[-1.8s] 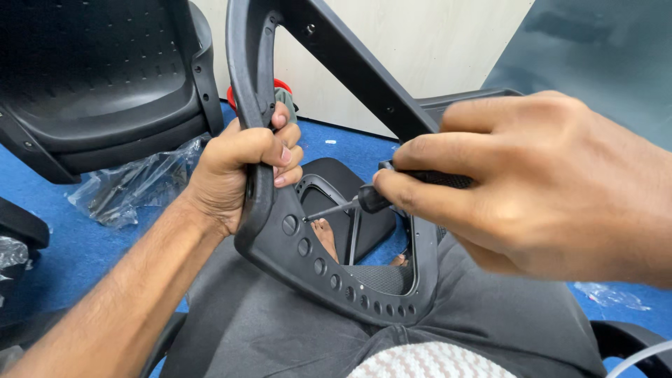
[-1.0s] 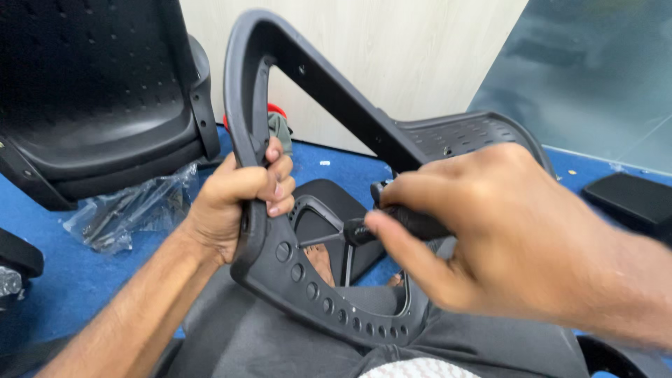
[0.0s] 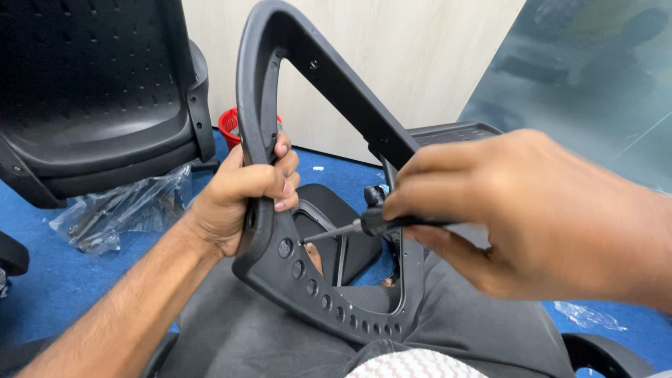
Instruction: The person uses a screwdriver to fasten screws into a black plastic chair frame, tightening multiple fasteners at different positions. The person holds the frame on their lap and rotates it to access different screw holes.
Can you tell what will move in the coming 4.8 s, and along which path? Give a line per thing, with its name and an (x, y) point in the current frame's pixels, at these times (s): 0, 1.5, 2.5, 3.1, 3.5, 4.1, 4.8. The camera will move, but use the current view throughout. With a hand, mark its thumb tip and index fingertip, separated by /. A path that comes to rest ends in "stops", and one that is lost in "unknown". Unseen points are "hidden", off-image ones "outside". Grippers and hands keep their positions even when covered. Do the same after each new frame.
black-handled screwdriver: (378, 220) (382, 230) (375, 238) (372, 238) (369, 238) (399, 224) (394, 237)
left hand: (281, 185)/(282, 152) (281, 175)/(292, 136) (278, 174)/(288, 132) (280, 173)/(290, 130) (278, 177)/(289, 143) (286, 179)/(293, 133) (283, 175)/(295, 133)
right hand: (420, 247)/(396, 214) (442, 259)/(401, 221) (399, 233)/(407, 238) (390, 257)/(408, 241) (413, 266)/(378, 236) (411, 248)/(400, 206) (413, 260)/(398, 219)

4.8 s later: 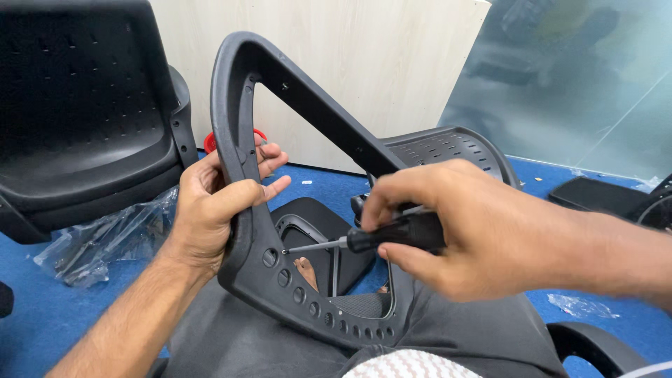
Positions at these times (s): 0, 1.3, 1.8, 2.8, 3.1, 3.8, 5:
black plastic armrest frame: (261, 235) (254, 234) (254, 232) (252, 233) (246, 238) (255, 241) (251, 243)
black-handled screwdriver: (365, 239) (365, 229) (383, 227) (321, 251) (388, 217) (445, 226) (433, 215)
small silver screw: (285, 252) (277, 251) (277, 249) (271, 251) stops
left hand: (257, 188)/(268, 146) (242, 187)/(255, 146) (245, 191)/(257, 150) (238, 189)/(243, 149) (233, 191)/(234, 168) (247, 194)/(246, 189) (244, 195)/(241, 189)
right hand: (384, 260)/(369, 222) (379, 217)/(392, 228) (411, 236)/(396, 214) (278, 249)/(285, 258) (372, 173)/(368, 177) (434, 213)/(434, 213) (424, 193)/(430, 193)

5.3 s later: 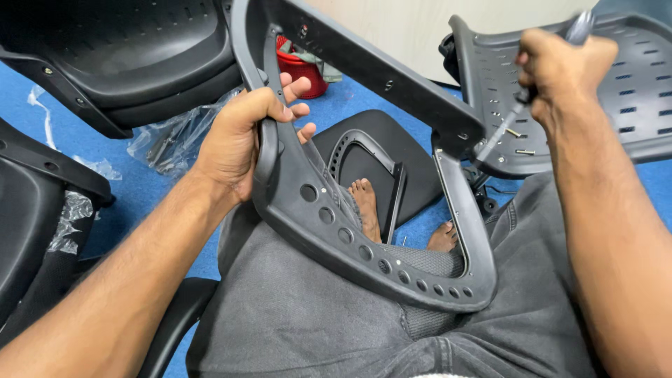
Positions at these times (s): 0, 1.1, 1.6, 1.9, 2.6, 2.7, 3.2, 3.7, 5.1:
black plastic armrest frame: (295, 172) (292, 189) (291, 182) (294, 180) (297, 184) (298, 184) (299, 183) (294, 184) (292, 186)
black-handled screwdriver: (528, 92) (361, 135) (370, 146) (369, 152) (350, 148) (351, 149) (367, 142) (367, 140) (361, 104)
small silver screw: (323, 190) (322, 211) (321, 204) (324, 202) (326, 206) (327, 205) (328, 207) (327, 206) (322, 208)
small silver screw: hidden hidden (295, 80) (294, 87) hidden hidden hidden hidden (269, 73)
left hand: (283, 110)/(294, 77) (273, 134)/(285, 34) (272, 105)/(280, 65) (277, 102)/(288, 81) (282, 102)/(285, 85) (280, 103)/(284, 84) (281, 107)/(286, 75) (269, 129)/(278, 84) (268, 135)/(276, 30)
right hand: (521, 42)/(533, 50) (288, 77)/(286, 76) (308, 80)/(311, 82) (304, 83)/(304, 87) (282, 74)/(289, 74) (280, 76)/(290, 77) (284, 76)/(296, 81) (289, 72)/(299, 70) (364, 21)/outside

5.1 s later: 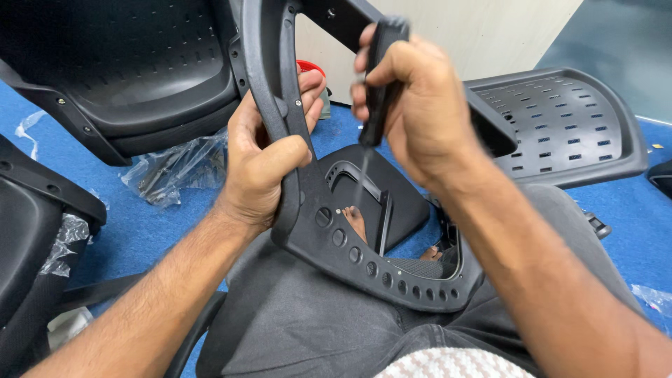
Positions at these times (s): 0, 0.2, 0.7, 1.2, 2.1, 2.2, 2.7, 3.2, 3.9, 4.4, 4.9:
black plastic armrest frame: (313, 193) (311, 193) (310, 191) (308, 190) (339, 188) (341, 189) (329, 185) (335, 184) (320, 186) (308, 187) (327, 188)
black-handled screwdriver: (374, 126) (390, 73) (392, 41) (407, 43) (495, 59) (479, 55) (549, 77) (671, 3) (446, 111) (412, 155) (502, 69)
small silver screw: (338, 211) (337, 211) (337, 210) (336, 210) (368, 208) (368, 209) (357, 209) (362, 209) (350, 209) (339, 211) (357, 214)
small silver screw: (298, 103) (296, 104) (297, 98) (295, 99) (367, 64) (360, 71) (430, 56) (524, 14) (368, 75) (326, 89) (393, 74)
left hand: (297, 150)/(303, 71) (296, 139)/(299, 73) (297, 135)/(300, 71) (295, 135)/(300, 76) (328, 146)/(341, 44) (329, 148)/(339, 46) (313, 145)/(324, 61) (316, 152)/(331, 62) (301, 156)/(311, 63) (285, 148)/(285, 70) (306, 161)/(314, 61)
right hand: (377, 67)/(366, 40) (396, 24)/outside outside (439, 7)/outside (575, 14)/(584, 35) (578, 38)/(596, 59) (569, 99)/(602, 21) unknown

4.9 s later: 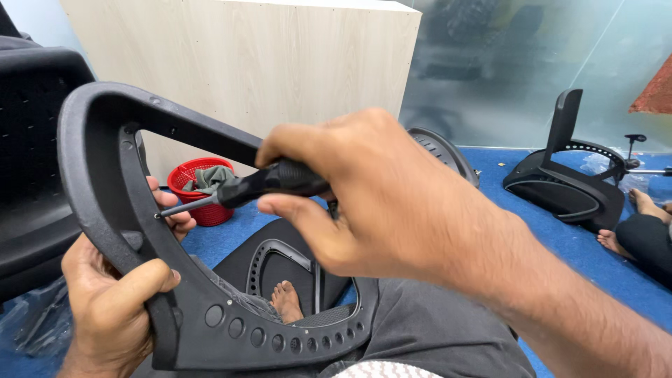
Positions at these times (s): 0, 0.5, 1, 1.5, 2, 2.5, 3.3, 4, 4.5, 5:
black plastic armrest frame: (193, 289) (206, 287) (209, 286) (205, 287) (197, 291) (195, 296) (188, 298) (188, 297) (187, 294) (194, 296)
black-handled screwdriver: (245, 189) (229, 202) (247, 172) (230, 195) (235, 207) (233, 199) (230, 197) (229, 198) (178, 205) (197, 199)
small silver screw: (158, 215) (177, 215) (166, 212) (163, 213) (156, 219) (134, 228) (122, 234) (124, 230) (101, 229) (113, 227)
left hand: (164, 271)/(158, 185) (180, 272)/(177, 188) (182, 270)/(180, 191) (176, 265)/(175, 188) (158, 247)/(162, 188) (157, 258)/(163, 190) (149, 260)/(164, 189) (148, 258)/(163, 190) (149, 255)/(160, 185) (154, 254)/(169, 198)
right hand: (262, 205)/(260, 171) (271, 219)/(249, 195) (302, 182)/(271, 136) (246, 206)/(274, 158) (246, 199)/(272, 193) (265, 214)/(255, 173) (263, 210)/(253, 166) (270, 214)/(256, 175) (185, 227)/(177, 183) (288, 215)/(231, 205)

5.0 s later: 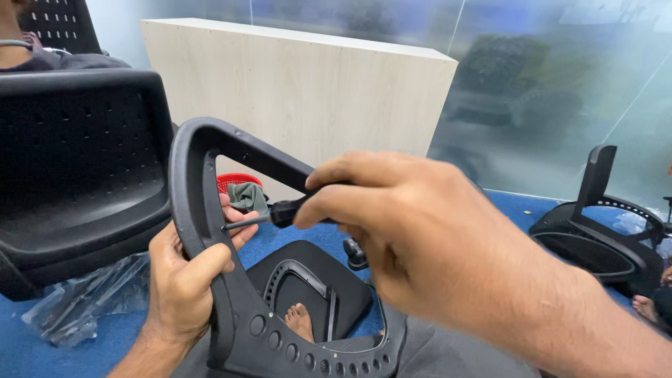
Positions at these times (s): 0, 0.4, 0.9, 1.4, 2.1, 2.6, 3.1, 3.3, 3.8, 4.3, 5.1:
black plastic armrest frame: (246, 300) (247, 299) (250, 294) (246, 297) (234, 308) (282, 301) (271, 318) (260, 329) (249, 330) (246, 327) (265, 313)
black-handled screwdriver: (289, 212) (316, 211) (332, 229) (310, 241) (314, 260) (345, 262) (324, 296) (313, 295) (296, 307) stops
small silver screw: (225, 227) (224, 227) (233, 226) (240, 229) (203, 238) hidden hidden hidden hidden hidden hidden
left hand: (219, 257)/(236, 209) (221, 255)/(235, 204) (221, 266)/(240, 194) (216, 264)/(231, 198) (226, 258)/(203, 211) (293, 263)/(264, 224) (284, 299)/(267, 274) (270, 313)/(264, 284) (253, 308)/(255, 284) (250, 304)/(251, 281) (277, 255)/(271, 274)
right hand: (362, 235)/(313, 221) (348, 208)/(349, 196) (362, 201)/(348, 231) (332, 228)/(346, 241) (343, 239)/(343, 291) (366, 280)/(359, 252) (339, 313)/(335, 289) (328, 307)/(320, 288) (312, 313)/(313, 296) (312, 308)/(315, 301) (308, 295)/(307, 306)

